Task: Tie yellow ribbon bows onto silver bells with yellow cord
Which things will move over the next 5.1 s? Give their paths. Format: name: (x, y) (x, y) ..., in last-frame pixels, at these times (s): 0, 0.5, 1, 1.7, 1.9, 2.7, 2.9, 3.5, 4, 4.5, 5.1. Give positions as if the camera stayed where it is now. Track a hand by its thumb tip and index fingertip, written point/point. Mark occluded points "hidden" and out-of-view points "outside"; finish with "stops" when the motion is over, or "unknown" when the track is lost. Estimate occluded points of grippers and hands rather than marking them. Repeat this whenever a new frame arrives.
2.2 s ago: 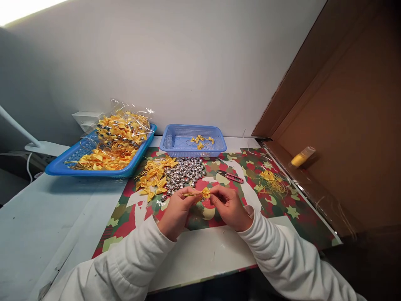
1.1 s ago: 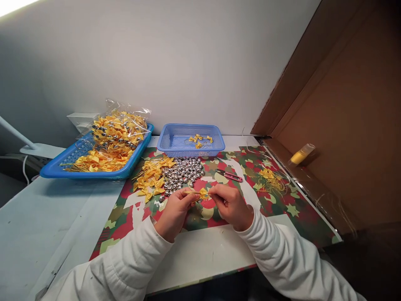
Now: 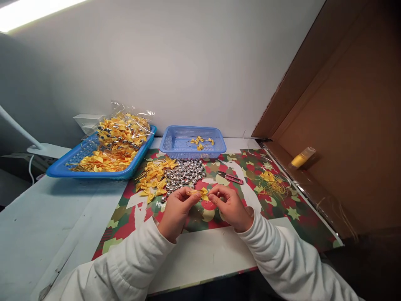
left hand: (202, 193)/(195, 200) (204, 197)/(200, 201) (206, 199)/(205, 201) (207, 193)/(199, 199) (205, 192)/(197, 198) (201, 193)/(197, 197) (201, 191)/(196, 196) (202, 189)/(194, 195) (203, 193)/(198, 191) (208, 198)/(203, 194) (209, 200)/(201, 196)
right hand: (208, 195)/(208, 198) (211, 198)/(209, 197) (211, 192)/(206, 195) (209, 189)/(208, 192) (218, 186)/(217, 189) (222, 187)/(222, 189) (235, 182)/(233, 184) (263, 175)/(262, 175) (245, 175)/(240, 178) (213, 198)/(213, 203) (215, 198)/(215, 205)

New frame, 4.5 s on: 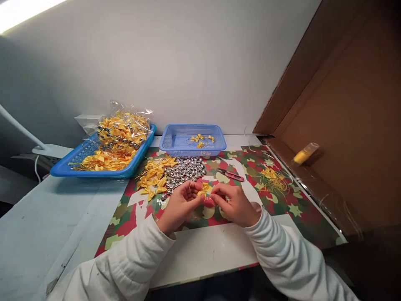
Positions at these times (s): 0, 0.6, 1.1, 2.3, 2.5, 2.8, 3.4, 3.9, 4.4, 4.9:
left hand: (208, 196)/(202, 192) (208, 198)/(201, 193) (208, 198)/(201, 194) (205, 197)/(199, 197) (206, 195)/(199, 194) (205, 194)/(199, 193) (204, 194)/(197, 194) (205, 194)/(200, 193) (202, 190)/(200, 195) (202, 191)/(200, 196)

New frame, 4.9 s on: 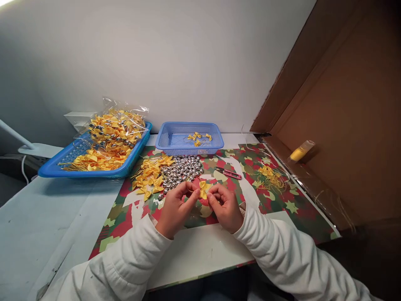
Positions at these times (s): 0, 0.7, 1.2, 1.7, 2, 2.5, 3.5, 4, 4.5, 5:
yellow ribbon bow with cord: (204, 190) (204, 189) (204, 189) (206, 189) (207, 188) (205, 189) (205, 189) (201, 194) (205, 195) (206, 201)
left hand: (200, 190)/(198, 195) (199, 191)/(198, 195) (199, 191)/(198, 194) (200, 193)/(199, 197) (205, 193)/(203, 192) (202, 189)/(199, 187) (202, 190)/(194, 184) (200, 195)/(194, 195) (204, 195)/(189, 192) (203, 199)/(192, 196)
right hand: (207, 194)/(208, 200) (207, 195)/(208, 200) (207, 196)/(208, 202) (208, 196)/(208, 202) (208, 194)/(207, 198) (204, 193)/(204, 201) (203, 192)/(202, 198) (203, 193)/(200, 194) (210, 183)/(208, 185) (246, 165)/(245, 165)

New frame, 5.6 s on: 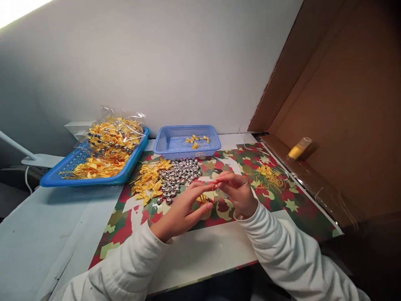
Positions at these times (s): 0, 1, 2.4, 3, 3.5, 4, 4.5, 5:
yellow ribbon bow with cord: (202, 199) (205, 214) (196, 206) stops
left hand: (207, 202)/(216, 190) (209, 200)/(210, 208) (199, 193)/(195, 204) (198, 190)/(196, 199) (199, 189)/(197, 198) (200, 190)/(197, 200) (197, 189)/(196, 198) (197, 190)/(194, 200)
right hand: (218, 184)/(217, 182) (203, 191)/(202, 192) (204, 189)/(206, 194) (198, 195)/(196, 192) (199, 195)/(200, 195) (197, 202)/(203, 200) (198, 200)/(199, 195) (204, 191)/(204, 194)

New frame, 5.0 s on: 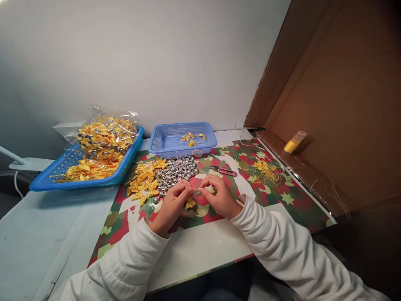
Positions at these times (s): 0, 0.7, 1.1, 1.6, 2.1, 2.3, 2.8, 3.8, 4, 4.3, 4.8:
yellow ribbon bow with cord: (190, 202) (190, 205) (189, 204) (190, 204) (188, 203) (187, 203) (190, 201) (201, 196) (198, 199) (196, 200) (196, 203)
left hand: (193, 188)/(191, 197) (194, 192)/(189, 202) (192, 192)/(187, 201) (192, 191)/(188, 200) (190, 192)/(188, 199) (189, 194)/(184, 200) (192, 188)/(190, 197) (199, 190)/(201, 198) (199, 190)/(199, 199) (196, 191)/(195, 200) (196, 191)/(194, 200)
right hand: (200, 188)/(201, 192) (202, 190)/(205, 195) (202, 192)/(205, 197) (202, 193)/(205, 197) (198, 196)/(201, 200) (196, 196)/(198, 200) (199, 190)/(198, 189) (202, 183)/(199, 191) (202, 185)/(197, 183) (199, 189)/(197, 190) (202, 194)/(203, 198)

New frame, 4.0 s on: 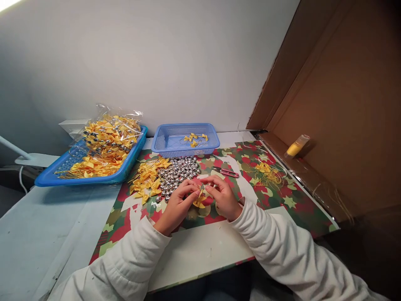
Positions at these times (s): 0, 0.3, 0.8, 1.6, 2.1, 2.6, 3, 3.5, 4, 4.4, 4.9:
yellow ribbon bow with cord: (200, 200) (198, 200) (198, 204) (198, 202) (196, 204) (196, 204) (197, 201) (204, 202) (205, 205) stops
left hand: (201, 191)/(201, 199) (198, 191)/(197, 200) (198, 191)/(196, 200) (198, 192)/(196, 203) (197, 193)/(194, 204) (196, 193)/(194, 204) (197, 192)/(194, 202) (199, 190)/(200, 201) (201, 192)/(199, 202) (202, 203)/(199, 210) (203, 206)/(200, 210)
right hand: (205, 186)/(199, 183) (201, 190)/(199, 190) (204, 195)/(205, 198) (206, 187)/(206, 193) (206, 186)/(206, 194) (205, 186)/(205, 194) (207, 187)/(207, 193) (202, 190)/(202, 196) (204, 191)/(206, 197) (216, 179)/(216, 185) (220, 175)/(220, 180)

